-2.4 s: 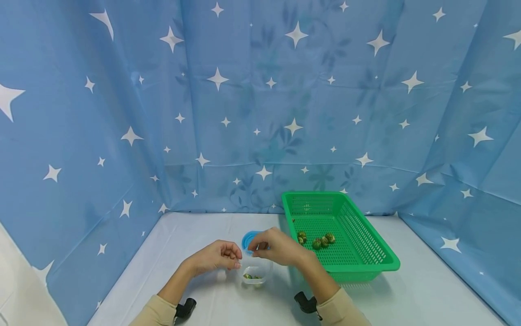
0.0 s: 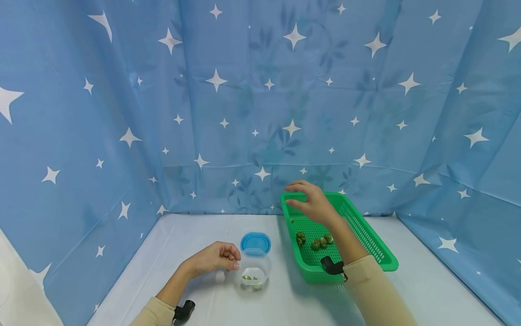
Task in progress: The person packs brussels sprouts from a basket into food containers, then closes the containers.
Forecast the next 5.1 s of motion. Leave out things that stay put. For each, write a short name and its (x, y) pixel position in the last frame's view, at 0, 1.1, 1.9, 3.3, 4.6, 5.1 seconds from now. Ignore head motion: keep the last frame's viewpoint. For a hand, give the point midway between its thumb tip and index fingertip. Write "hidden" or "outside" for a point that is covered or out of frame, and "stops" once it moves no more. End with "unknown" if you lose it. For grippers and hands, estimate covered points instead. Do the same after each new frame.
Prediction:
right hand: (289, 197) (298, 198) (302, 216) (304, 234) (308, 237) (306, 231)

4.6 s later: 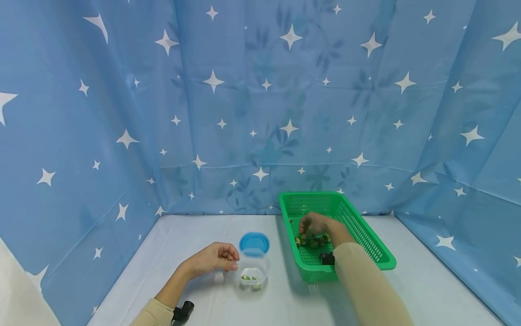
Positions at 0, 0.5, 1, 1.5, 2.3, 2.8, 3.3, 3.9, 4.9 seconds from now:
green brussels sprout: (303, 236) (302, 230) (299, 221) (297, 208) (293, 199) (290, 190) (284, 182) (272, 185) (269, 208)
right hand: (307, 237) (304, 231) (302, 222) (300, 207) (295, 197) (294, 189) (289, 182) (277, 186) (275, 209)

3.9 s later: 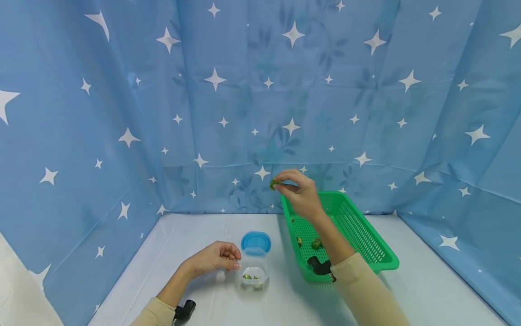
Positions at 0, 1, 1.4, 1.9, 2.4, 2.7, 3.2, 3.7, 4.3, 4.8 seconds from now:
green brussels sprout: (274, 185) (271, 207) (269, 212) (264, 218) (259, 229) (258, 237) (256, 248) (257, 260) (260, 266) (261, 270)
right hand: (279, 186) (277, 208) (276, 212) (270, 218) (264, 231) (260, 239) (257, 252) (259, 261) (260, 267) (261, 271)

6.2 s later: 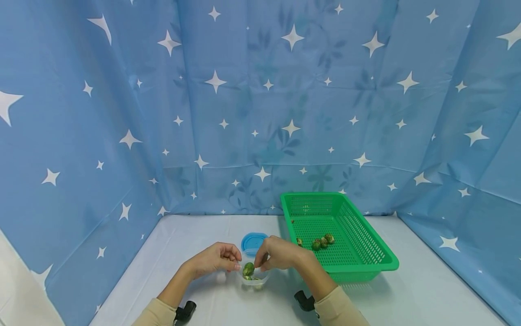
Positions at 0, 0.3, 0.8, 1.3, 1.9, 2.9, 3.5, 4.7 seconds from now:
right hand: (262, 271) (260, 269) (259, 263) (262, 239) (271, 215) (285, 198) (292, 195) (296, 200)

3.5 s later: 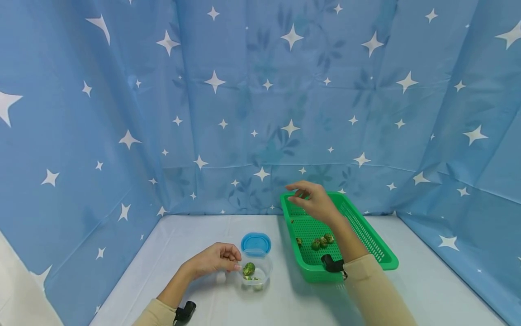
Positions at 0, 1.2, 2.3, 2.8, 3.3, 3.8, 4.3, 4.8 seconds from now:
right hand: (291, 195) (295, 200) (300, 222) (303, 232) (302, 238) (305, 244) stops

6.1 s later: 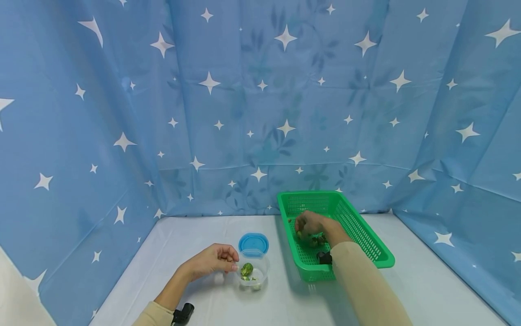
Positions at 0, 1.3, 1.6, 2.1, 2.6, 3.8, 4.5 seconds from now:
green brussels sprout: (299, 235) (294, 204) (292, 201) (287, 195) (273, 188) (256, 208) (257, 219)
right hand: (303, 236) (296, 205) (294, 202) (288, 196) (275, 192) (258, 211) (259, 222)

